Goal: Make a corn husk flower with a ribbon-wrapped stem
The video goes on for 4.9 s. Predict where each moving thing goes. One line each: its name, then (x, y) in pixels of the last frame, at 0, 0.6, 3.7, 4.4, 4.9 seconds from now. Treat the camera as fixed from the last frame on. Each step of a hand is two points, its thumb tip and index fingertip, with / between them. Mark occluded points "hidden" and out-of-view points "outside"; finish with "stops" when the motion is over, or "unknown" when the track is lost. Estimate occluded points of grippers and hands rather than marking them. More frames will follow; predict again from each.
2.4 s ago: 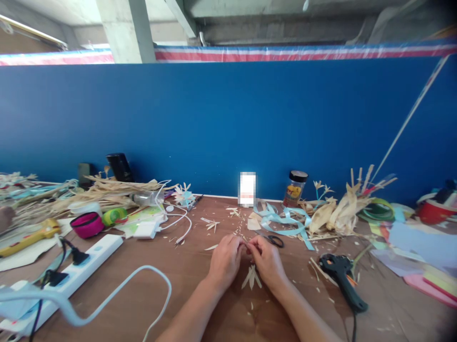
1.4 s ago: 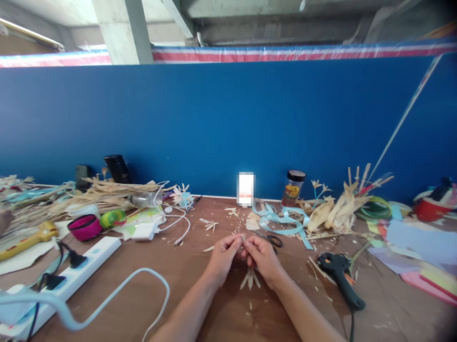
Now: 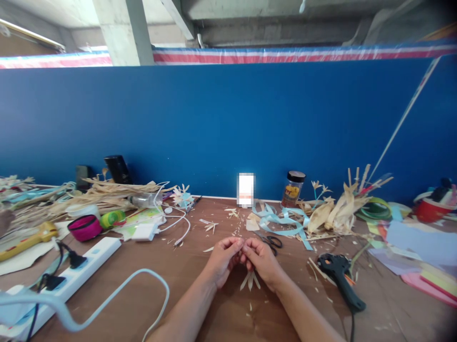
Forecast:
corn husk flower with blue ribbon-wrapped stem: (181, 197) (181, 197) (204, 182) (239, 214) (247, 212)
left hand: (243, 242)/(244, 244) (238, 237)/(239, 240) (209, 199)/(207, 198) (234, 230)/(234, 226) (242, 233)/(243, 234)
right hand: (244, 245)/(244, 254) (250, 239)/(248, 238) (257, 232)/(252, 236) (254, 244)/(248, 226) (253, 244)/(249, 224)

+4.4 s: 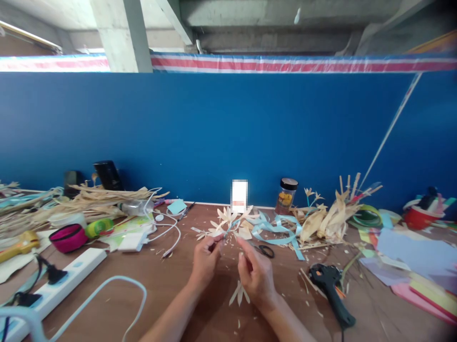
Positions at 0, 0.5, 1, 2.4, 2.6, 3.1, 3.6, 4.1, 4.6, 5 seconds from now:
corn husk flower with blue ribbon-wrapped stem: (228, 226) (236, 224) (239, 226) (241, 231) (239, 223) (220, 219) stops
left hand: (224, 241)/(225, 236) (232, 245)/(233, 245) (233, 249)/(236, 245) (231, 249)/(235, 252) (230, 244)/(232, 242) (223, 238)/(226, 234) (226, 240)/(228, 234) (226, 239)/(229, 236) (223, 238)/(226, 235) (223, 238)/(225, 234)
right hand: (244, 257)/(238, 238) (243, 257)/(240, 235) (239, 263)/(235, 238) (244, 257)/(243, 238) (244, 255)/(241, 241) (228, 264)/(229, 263) (235, 256)/(234, 267) (235, 257)/(232, 266) (233, 259)/(229, 263) (241, 257)/(238, 255)

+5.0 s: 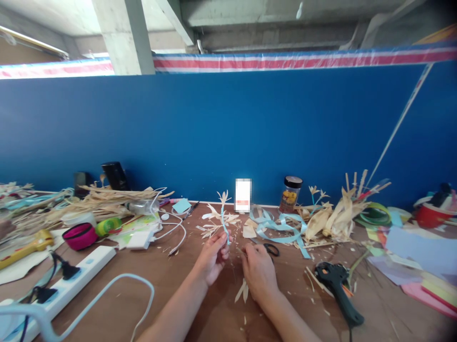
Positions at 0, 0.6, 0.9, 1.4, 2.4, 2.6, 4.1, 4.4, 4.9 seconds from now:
corn husk flower with blue ribbon-wrapped stem: (223, 219) (229, 222) (232, 225) (231, 227) (233, 229) (232, 230) (234, 230) (231, 229) (229, 228)
left hand: (228, 236)/(230, 232) (234, 240)/(235, 239) (237, 243)/(239, 243) (237, 242)/(235, 249) (239, 246)/(239, 249) (239, 246)/(238, 248) (238, 246)/(239, 251) (236, 244)/(234, 252) (235, 243)/(234, 247)
right hand: (246, 254)/(243, 252) (242, 251)/(241, 245) (241, 251)/(240, 252) (244, 250)/(240, 256) (245, 250)/(241, 256) (244, 249)/(240, 256) (241, 247)/(241, 254) (237, 253)/(238, 257) (236, 254)/(237, 262)

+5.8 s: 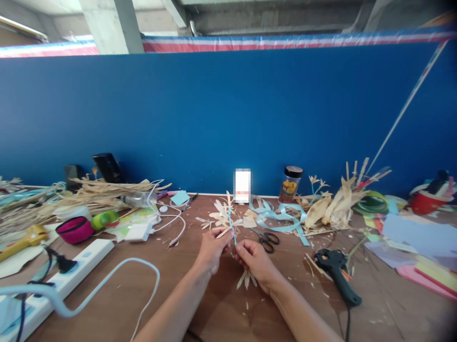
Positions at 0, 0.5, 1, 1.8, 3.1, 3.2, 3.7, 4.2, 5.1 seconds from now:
corn husk flower with blue ribbon-wrapped stem: (229, 218) (230, 218) (232, 219) (243, 217) (252, 223) stops
left hand: (236, 231)/(235, 236) (238, 233)/(235, 238) (239, 234)/(237, 238) (241, 240)/(243, 245) (248, 245)/(250, 251) (249, 246)/(251, 252) (255, 248)/(251, 247) (254, 246)/(254, 254) (254, 249)/(254, 249)
right hand: (236, 246)/(236, 255) (236, 251)/(239, 256) (234, 251)/(243, 257) (236, 248)/(244, 254) (253, 230)/(255, 232) (253, 230)/(255, 234) (254, 231)/(255, 239) (253, 231)/(255, 240) (253, 232)/(252, 241)

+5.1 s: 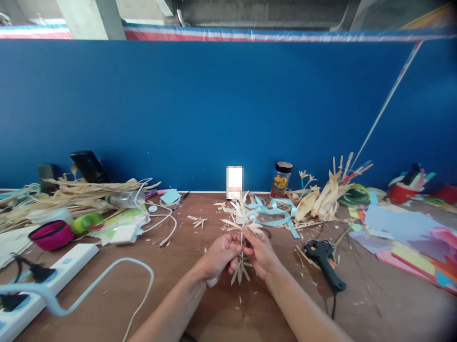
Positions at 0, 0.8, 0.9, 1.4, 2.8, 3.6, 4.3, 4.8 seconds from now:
left hand: (246, 244)/(246, 244) (245, 242)/(245, 246) (245, 243)/(245, 245) (240, 236)/(241, 245) (238, 237)/(240, 242) (238, 237)/(239, 231) (233, 244)/(235, 236) (234, 247)/(234, 245)
right hand: (244, 228)/(244, 237) (246, 227)/(247, 236) (246, 226)/(246, 237) (244, 229)/(244, 239) (239, 233)/(242, 236) (238, 232)/(242, 236) (235, 239)/(233, 240) (232, 244)/(233, 244)

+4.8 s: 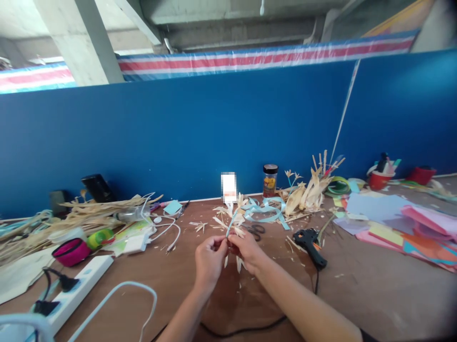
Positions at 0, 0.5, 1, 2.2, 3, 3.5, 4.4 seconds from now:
corn husk flower with blue ribbon-wrapped stem: (232, 220) (237, 222) (243, 218) (235, 220) (236, 219) (241, 219) (243, 218)
black hot glue gun: (309, 243) (309, 243) (309, 243) (317, 242) (270, 254) (266, 251) (265, 251)
left hand: (229, 239)/(229, 238) (235, 244)/(236, 245) (239, 241)/(238, 242) (234, 241)/(232, 243) (235, 240)/(235, 242) (241, 240)/(239, 245) (243, 240)/(242, 245)
right hand: (228, 237)/(229, 237) (234, 242)/(236, 244) (256, 261)/(253, 259) (324, 253)/(321, 238) (272, 265)/(263, 268) (265, 259)/(258, 263) (264, 259)/(259, 264)

